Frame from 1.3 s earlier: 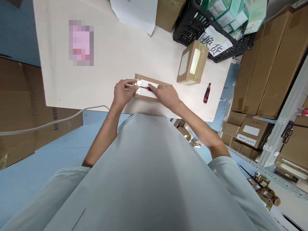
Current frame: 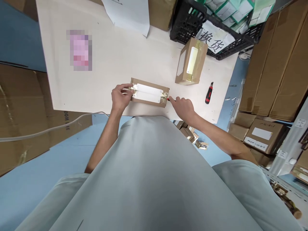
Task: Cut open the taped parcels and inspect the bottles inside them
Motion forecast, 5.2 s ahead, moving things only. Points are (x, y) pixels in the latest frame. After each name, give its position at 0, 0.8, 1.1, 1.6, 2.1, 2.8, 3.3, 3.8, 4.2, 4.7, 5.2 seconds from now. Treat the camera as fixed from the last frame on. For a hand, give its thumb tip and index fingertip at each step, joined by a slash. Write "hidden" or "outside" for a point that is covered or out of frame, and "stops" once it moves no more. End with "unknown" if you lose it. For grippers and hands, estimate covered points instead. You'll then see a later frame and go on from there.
small taped cardboard parcel: (149, 94) (148, 94) (148, 93) (148, 93) (149, 94) (150, 95) (137, 90) (135, 90) (129, 89) stops
red and black utility knife: (169, 99) (173, 100) (170, 99) (171, 100) (172, 100) (173, 101) (163, 99) (165, 99) (151, 96) (148, 95) (144, 100)
left hand: (132, 91)/(132, 86) (134, 87)/(131, 86) (133, 87)/(131, 87) (133, 86)/(132, 87) (134, 87)/(132, 86) (148, 94)/(144, 90) (120, 86)/(119, 82) (120, 87)/(121, 82) (123, 94)/(122, 90) (113, 82)/(114, 75) (116, 85)/(115, 79)
right hand: (177, 105)/(170, 97) (182, 108)/(173, 98) (179, 104)/(170, 96) (176, 106)/(171, 97) (183, 106)/(172, 98) (171, 102)/(168, 102) (163, 96)/(160, 97) (163, 95)/(162, 97) (146, 95)/(147, 96) (143, 97)/(147, 96) (141, 103)/(145, 97)

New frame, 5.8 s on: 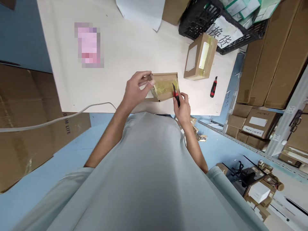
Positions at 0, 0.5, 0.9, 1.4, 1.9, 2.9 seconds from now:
small taped cardboard parcel: (163, 87) (174, 88) (175, 89) (176, 87) (177, 87) (163, 89)
red and black utility knife: (177, 96) (191, 101) (195, 101) (193, 97) (194, 98) (173, 97)
left hand: (156, 85)/(153, 73) (188, 102)/(189, 79) (188, 101)/(192, 85) (190, 98)/(189, 85) (190, 100)/(191, 82) (153, 86)/(152, 80)
right hand: (174, 98)/(174, 92) (191, 98)/(186, 101) (195, 99)/(189, 99) (193, 97)/(189, 94) (195, 98)/(190, 95) (171, 99)/(169, 91)

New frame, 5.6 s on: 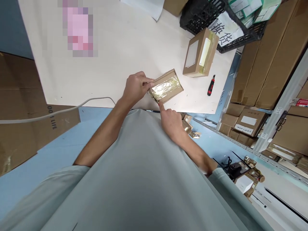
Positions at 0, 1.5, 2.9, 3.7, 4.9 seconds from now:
small taped cardboard parcel: (166, 87) (164, 83) (166, 84) (154, 88) (166, 90)
red and black utility knife: (159, 103) (180, 82) (185, 88) (180, 105) (187, 90)
left hand: (153, 84)/(155, 82) (182, 88)/(180, 79) (178, 87)/(179, 84) (158, 94)/(157, 83) (155, 92)/(153, 84)
right hand: (166, 114)/(160, 100) (180, 92)/(181, 74) (187, 96)/(184, 86) (184, 109)/(178, 108) (186, 93)/(183, 88)

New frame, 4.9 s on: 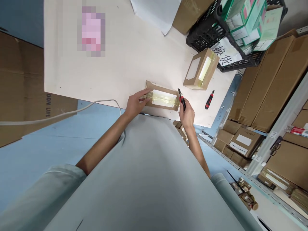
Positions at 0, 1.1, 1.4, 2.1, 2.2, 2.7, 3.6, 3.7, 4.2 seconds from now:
small taped cardboard parcel: (163, 98) (159, 97) (161, 97) (164, 98) (164, 98) (164, 98) (163, 97) (162, 97) (153, 94)
red and black utility knife: (182, 101) (156, 96) (166, 98) (183, 104) (183, 104) (183, 104) (179, 106) (183, 105) (180, 105)
left hand: (151, 98)/(151, 90) (152, 97)/(152, 91) (153, 96)/(151, 90) (155, 98)/(151, 90) (155, 98)/(151, 90) (155, 96)/(151, 90) (157, 95)/(150, 90) (156, 95)/(149, 89) (139, 90)/(135, 82)
right hand: (181, 104)/(180, 99) (164, 98)/(158, 96) (171, 101)/(167, 99) (193, 107)/(185, 104) (194, 108)/(185, 104) (192, 107)/(183, 103) (181, 107)/(177, 104) (185, 107)/(181, 104) (181, 105)/(176, 106)

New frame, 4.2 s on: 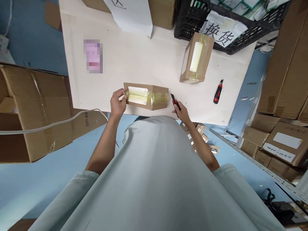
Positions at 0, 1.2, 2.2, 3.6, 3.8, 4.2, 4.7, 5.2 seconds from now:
small taped cardboard parcel: (146, 96) (153, 94) (152, 95) (151, 91) (153, 93) (151, 93) (145, 94) (139, 95)
red and black utility knife: (176, 103) (152, 110) (145, 107) (170, 92) (171, 100) (174, 108) (183, 99) (182, 103)
left hand: (130, 94)/(127, 88) (145, 90)/(145, 86) (146, 90)/(146, 87) (166, 96)/(169, 92) (165, 96)/(169, 93) (162, 97)/(165, 93) (145, 100)/(146, 93) (122, 103)/(122, 96)
right hand: (174, 103)/(172, 104) (147, 112)/(150, 102) (142, 112)/(147, 104) (168, 101)/(171, 89) (169, 107)/(172, 97) (175, 111)/(177, 104) (183, 104)/(186, 98) unknown

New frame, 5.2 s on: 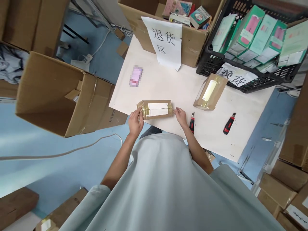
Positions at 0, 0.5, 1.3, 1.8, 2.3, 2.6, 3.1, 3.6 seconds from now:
small taped cardboard parcel: (156, 109) (155, 103) (149, 107) (151, 108) (156, 105) (155, 104) (155, 105) (156, 107)
left hand: (142, 112)/(144, 107) (138, 96)/(140, 96) (140, 102)/(136, 107) (143, 109)/(137, 104) (146, 108)/(141, 102) (149, 109)/(154, 106) (137, 102)/(145, 99) (142, 105)/(147, 99)

